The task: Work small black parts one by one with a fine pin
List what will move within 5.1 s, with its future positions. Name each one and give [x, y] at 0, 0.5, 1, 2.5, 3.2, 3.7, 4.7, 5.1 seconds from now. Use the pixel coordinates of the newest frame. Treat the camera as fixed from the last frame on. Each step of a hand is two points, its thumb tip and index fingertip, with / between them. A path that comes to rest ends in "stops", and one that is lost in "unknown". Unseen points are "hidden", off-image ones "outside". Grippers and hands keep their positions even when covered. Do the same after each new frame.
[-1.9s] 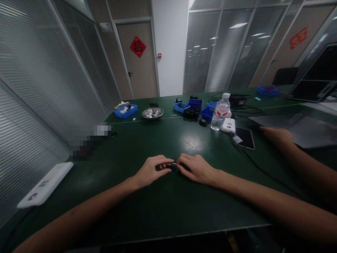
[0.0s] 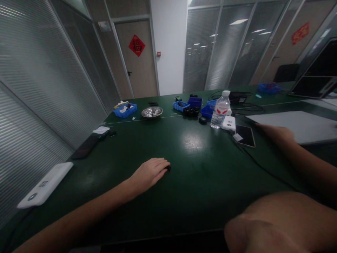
small black plastic part: [168, 168] [115, 146] [104, 144] hidden hidden hidden hidden hidden
left hand: [165, 172]/[171, 166] [117, 149]/[118, 145] [103, 147]/[105, 143] stops

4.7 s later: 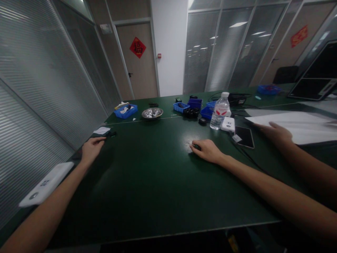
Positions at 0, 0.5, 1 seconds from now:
small black plastic part: hidden [112, 142] [166, 167]
left hand: [103, 142]/[104, 139] [114, 143]/[113, 139] [164, 168]/[167, 165]

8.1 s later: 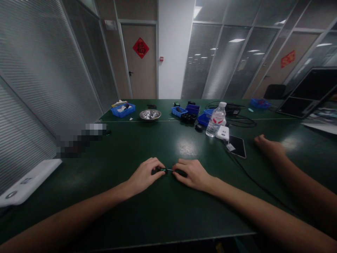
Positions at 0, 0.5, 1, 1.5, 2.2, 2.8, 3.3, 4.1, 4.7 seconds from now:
fine metal pin tool: [174, 171] [172, 172] [174, 173] [175, 174] [175, 172] [173, 177] [173, 176] [177, 164] [180, 160]
small black plastic part: [160, 169] [160, 172] [163, 174] [164, 175] [163, 172] [164, 175] stops
left hand: [165, 173]/[165, 171] [165, 175]/[167, 172] [165, 178]/[170, 174] [164, 179]/[168, 176] [164, 175]/[169, 171] [164, 178]/[168, 174] [166, 179]/[171, 175] [165, 179]/[171, 169] [163, 176]/[171, 167]
right hand: [176, 174]/[173, 171] [176, 175]/[170, 173] [179, 167]/[173, 175] [177, 170]/[178, 180] [177, 173]/[180, 179] [177, 176]/[176, 184] [175, 178]/[176, 183] [179, 165]/[181, 170] [182, 160]/[182, 166]

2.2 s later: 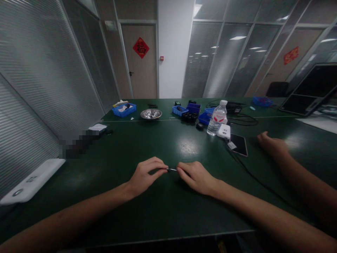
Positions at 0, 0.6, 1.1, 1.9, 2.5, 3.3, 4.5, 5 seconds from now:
fine metal pin tool: [176, 170] [174, 175] [175, 174] [178, 163] [181, 158] stops
tiny green circuit piece: hidden hidden hidden [174, 169] [174, 169] [172, 169] [169, 162] [170, 164]
left hand: [165, 173]/[170, 169] [165, 176]/[169, 172] [167, 177]/[172, 173] [167, 177]/[173, 167] [164, 174]/[172, 166] [166, 174]/[175, 168] [168, 161]/[166, 162] [164, 161]/[169, 166]
right hand: [178, 171]/[181, 177] [178, 173]/[178, 182] [176, 176]/[178, 181] [180, 163]/[182, 169] [183, 159]/[183, 165] stops

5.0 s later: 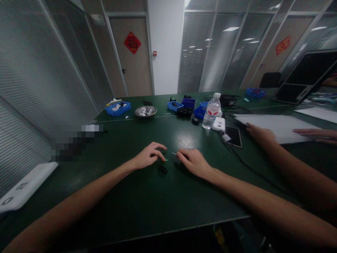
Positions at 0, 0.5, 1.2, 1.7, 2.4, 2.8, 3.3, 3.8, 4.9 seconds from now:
fine metal pin tool: [176, 155] [177, 154] [177, 155] [176, 155] [176, 154] [176, 155] [176, 155] [176, 155] [173, 166]
small black plastic part: [163, 169] [163, 169] [163, 169] [162, 164] [101, 132] [101, 132] hidden hidden hidden
tiny green circuit piece: [166, 160] [167, 159] [164, 168] [162, 163] hidden hidden hidden hidden hidden
left hand: [159, 157]/[165, 162] [165, 160]/[166, 159] [162, 170]/[164, 167] [160, 167]/[163, 163] [97, 133]/[97, 131] [101, 134]/[98, 132] [108, 134]/[106, 131] [167, 174]/[171, 170] [165, 170]/[172, 165]
right hand: [178, 154]/[179, 160] [178, 154]/[178, 159] [178, 155]/[178, 160] [178, 155]/[178, 160] [178, 155]/[179, 161] [178, 155]/[179, 161] [178, 155]/[178, 160] [176, 159]/[177, 159] [176, 169]/[175, 168]

